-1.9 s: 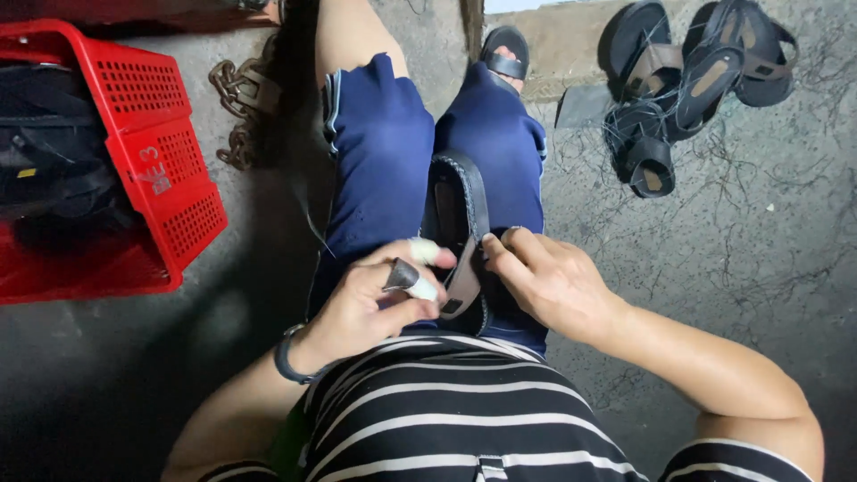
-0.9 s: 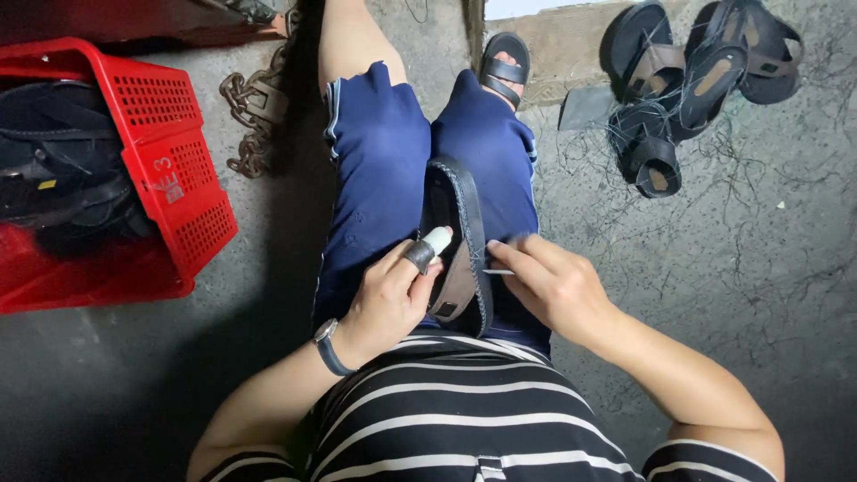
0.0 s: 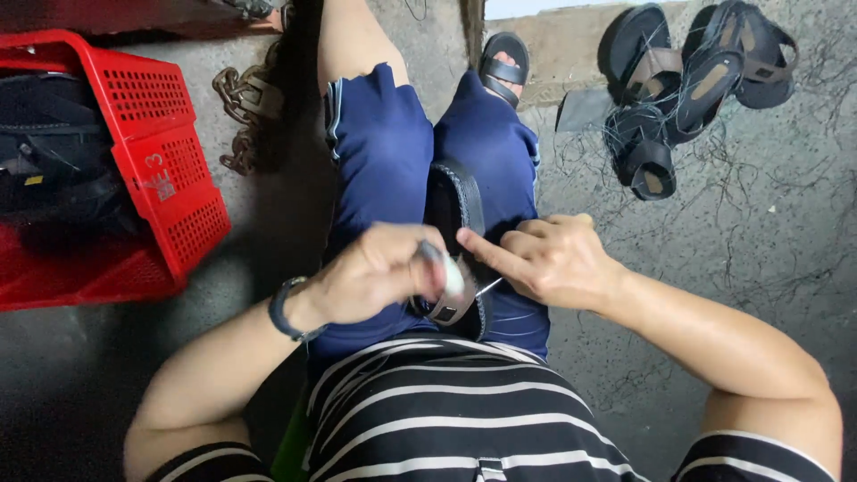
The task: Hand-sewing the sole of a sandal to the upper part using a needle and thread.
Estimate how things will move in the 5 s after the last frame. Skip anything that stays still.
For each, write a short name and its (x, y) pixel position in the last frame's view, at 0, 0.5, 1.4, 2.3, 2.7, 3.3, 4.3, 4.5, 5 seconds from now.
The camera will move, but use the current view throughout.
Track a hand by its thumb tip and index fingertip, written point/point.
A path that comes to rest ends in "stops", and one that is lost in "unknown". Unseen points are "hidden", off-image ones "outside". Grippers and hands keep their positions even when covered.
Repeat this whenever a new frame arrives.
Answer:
wooden-handled sewing awl: (498, 281) (523, 252) (522, 255) (732, 251) (505, 280) (529, 245) (497, 245) (501, 249) (509, 260)
thin sewing thread: (449, 257) (352, 215) (311, 275) (381, 228) (458, 270) (358, 213) (458, 249) (459, 249) (488, 254)
left hand: (439, 258)/(433, 285) (452, 274)/(446, 225) (453, 266)/(447, 237) (249, 192)/(232, 170) (447, 292)/(442, 306) (452, 260)/(449, 238) (458, 263)/(448, 236) (462, 260)/(453, 241) (442, 258)/(442, 262)
right hand: (507, 250)/(473, 234) (515, 256)/(486, 240) (508, 266)/(482, 246) (757, 219)/(770, 193) (509, 247)/(477, 231) (521, 251)/(486, 236) (497, 257)/(486, 240) (538, 262)/(496, 239) (502, 267)/(492, 258)

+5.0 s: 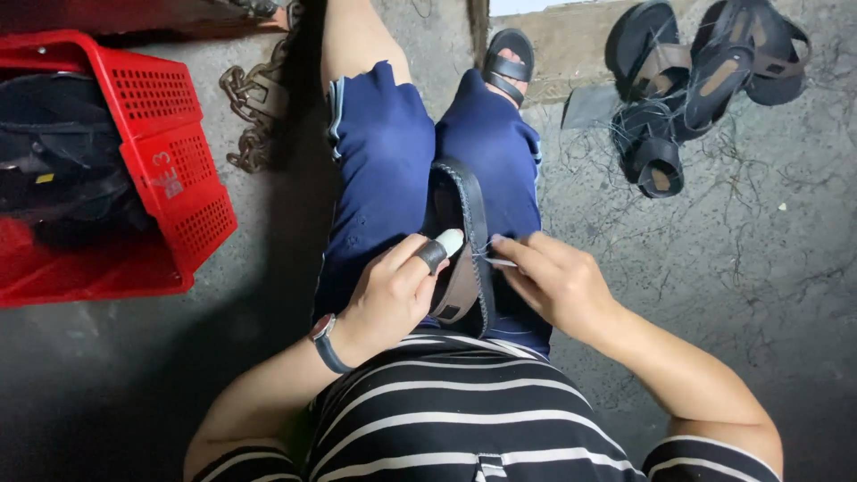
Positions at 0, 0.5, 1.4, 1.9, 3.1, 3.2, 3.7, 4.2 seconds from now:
wooden-handled sewing awl: (509, 264) (643, 191) (516, 249) (486, 252) (545, 275) (630, 290) (503, 273) (522, 240)
thin sewing thread: (487, 257) (419, 228) (354, 186) (447, 267) (450, 247) (392, 214) (517, 312) (359, 213)
left hand: (442, 261)/(442, 265) (361, 209)/(349, 212) (435, 254)/(425, 211) (453, 281)/(433, 275) (381, 248)/(379, 258) (289, 204)/(291, 218) (439, 276)/(452, 298) (452, 262)/(451, 223)
right hand: (502, 271)/(492, 262) (610, 191)/(606, 166) (515, 255)/(486, 237) (493, 259)/(485, 242) (524, 270)/(524, 274) (650, 252)/(662, 266) (508, 240)/(475, 222) (518, 245)/(488, 227)

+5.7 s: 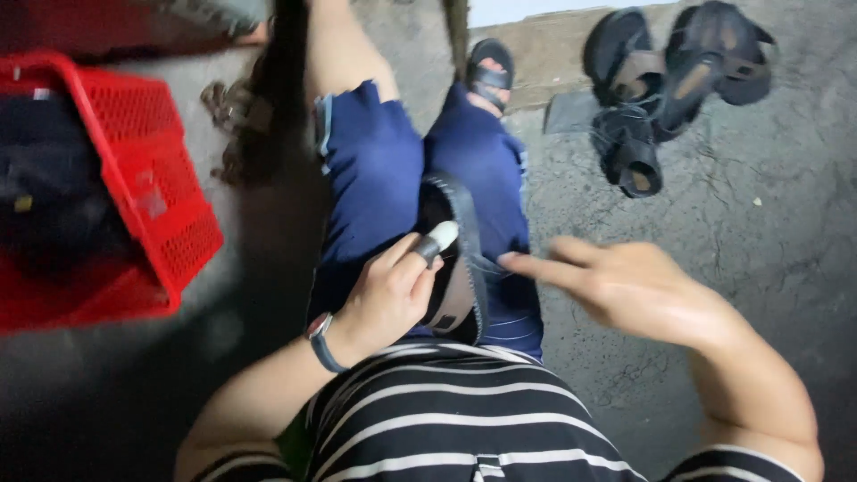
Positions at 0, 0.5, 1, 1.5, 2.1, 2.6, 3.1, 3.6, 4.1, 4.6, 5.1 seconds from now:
black sandal with brown strap: (454, 260) (441, 231) (428, 205) (440, 253) (450, 253) (442, 274) (452, 259) (455, 235) (444, 251) (432, 251) (428, 247)
wooden-handled sewing awl: hidden hidden hidden (510, 254) (520, 274) (527, 259) (499, 281) (518, 276) (490, 252) (573, 216) (474, 260)
thin sewing thread: (487, 268) hidden hidden hidden (380, 241) (485, 261) (478, 273) (482, 279) (469, 256) (394, 234) (399, 221)
right hand: (588, 277)/(507, 257) (487, 281)/(487, 276) (517, 330)/(508, 313) (485, 260)/(488, 226) (497, 272)/(489, 261) (499, 259)/(501, 253) (469, 286)/(471, 255) (477, 287)/(459, 249) (480, 261)/(469, 230) (528, 201)/(537, 158) (467, 235)/(444, 222)

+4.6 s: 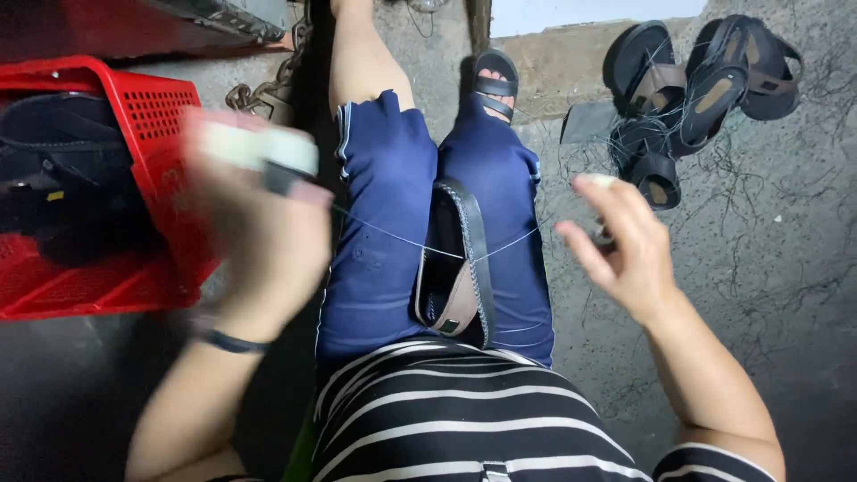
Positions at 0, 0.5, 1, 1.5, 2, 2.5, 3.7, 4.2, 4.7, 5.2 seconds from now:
wooden-handled sewing awl: (605, 237) (499, 275) (499, 256) (510, 250) (487, 254) (492, 253) (530, 281) (576, 303) (672, 222) (506, 259)
thin sewing thread: (418, 245) (429, 236) (406, 225) (385, 190) (428, 253) (467, 255) (459, 252) (520, 272) (447, 241) (491, 312)
left hand: (351, 187)/(318, 184) (415, 161)/(411, 218) (273, 164)/(241, 159) (474, 289)/(450, 243) (390, 238)/(350, 257) (464, 275)/(448, 275) (458, 285)/(439, 272) (466, 251)/(453, 234) (416, 232)/(389, 180) (460, 271)/(458, 299)
right hand: (557, 218)/(570, 175) (492, 250)/(470, 235) (515, 268)/(503, 246) (525, 260)/(485, 242) (500, 263)/(487, 248) (502, 262)/(504, 260) (498, 284)/(492, 285) (613, 271)/(606, 286) (686, 218)/(674, 202) (499, 242)/(478, 218)

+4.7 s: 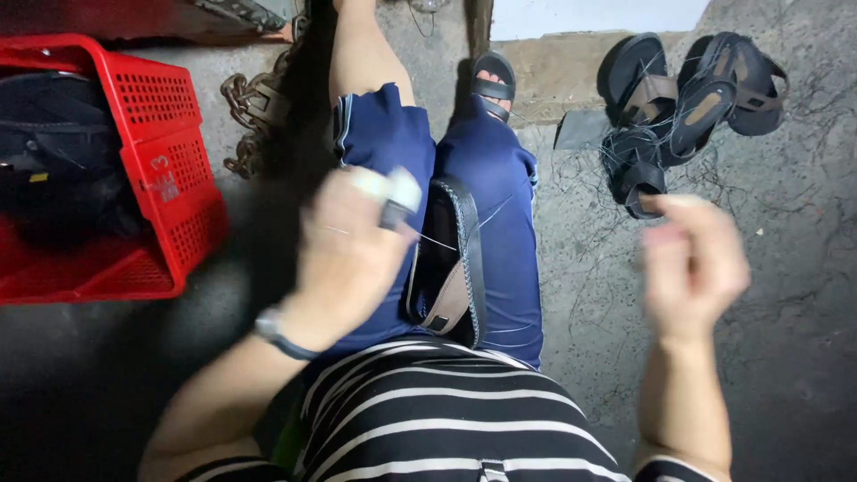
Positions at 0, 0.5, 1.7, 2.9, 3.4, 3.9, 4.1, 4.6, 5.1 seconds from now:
wooden-handled sewing awl: (659, 228) (497, 260) (475, 246) (516, 273) (513, 279) (605, 268) (639, 238) (491, 273) (493, 252)
thin sewing thread: (439, 241) (482, 311) (341, 217) (450, 255) (452, 268) (426, 234) (423, 233) (432, 229) (421, 235)
left hand: (409, 232)/(384, 178) (453, 270)/(450, 298) (462, 268)/(441, 236) (452, 273)/(445, 235) (445, 283)/(434, 265) (382, 207)/(361, 231) (359, 212)/(350, 149) (426, 185)/(411, 226) (216, 167)/(179, 160)
right hand: (673, 224)/(662, 208) (491, 243)/(471, 219) (506, 260)/(478, 237) (476, 279)/(473, 272) (471, 271)/(459, 278) (628, 221)/(625, 205) (588, 218)/(605, 195) (497, 241)/(464, 226) (504, 258)/(489, 248)

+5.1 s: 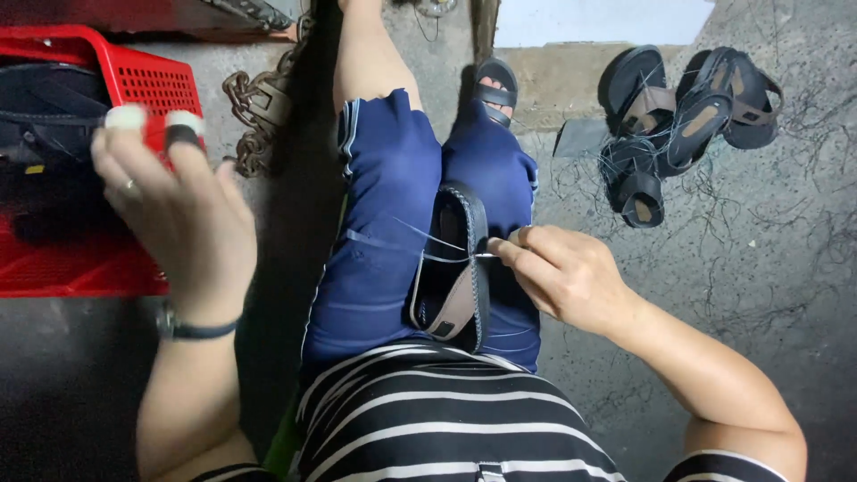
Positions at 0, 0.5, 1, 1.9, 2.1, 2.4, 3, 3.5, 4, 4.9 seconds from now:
wooden-handled sewing awl: (498, 254) (481, 246) (488, 247) (484, 250) (484, 250) (482, 251) (505, 268) (524, 282) (530, 272) (526, 255)
thin sewing thread: (426, 236) (364, 217) (462, 257) (460, 247) (460, 251) (357, 225) (489, 280) (454, 259) (459, 252) (482, 260)
left hand: (222, 163)/(187, 154) (466, 273)/(449, 238) (453, 255)/(457, 254) (467, 295)/(468, 287) (460, 256)/(455, 252) (458, 253)/(454, 261) (480, 265)/(470, 249) (449, 285)/(432, 263) (472, 304)/(464, 294) (475, 262)/(451, 252)
right hand: (509, 260)/(494, 250) (499, 253)/(477, 236) (495, 252)/(489, 243) (488, 256)/(483, 248) (490, 258)/(487, 250) (491, 260)/(490, 253) (532, 264)/(487, 241) (499, 309)/(499, 266) (491, 273)/(497, 261) (490, 250)/(497, 261)

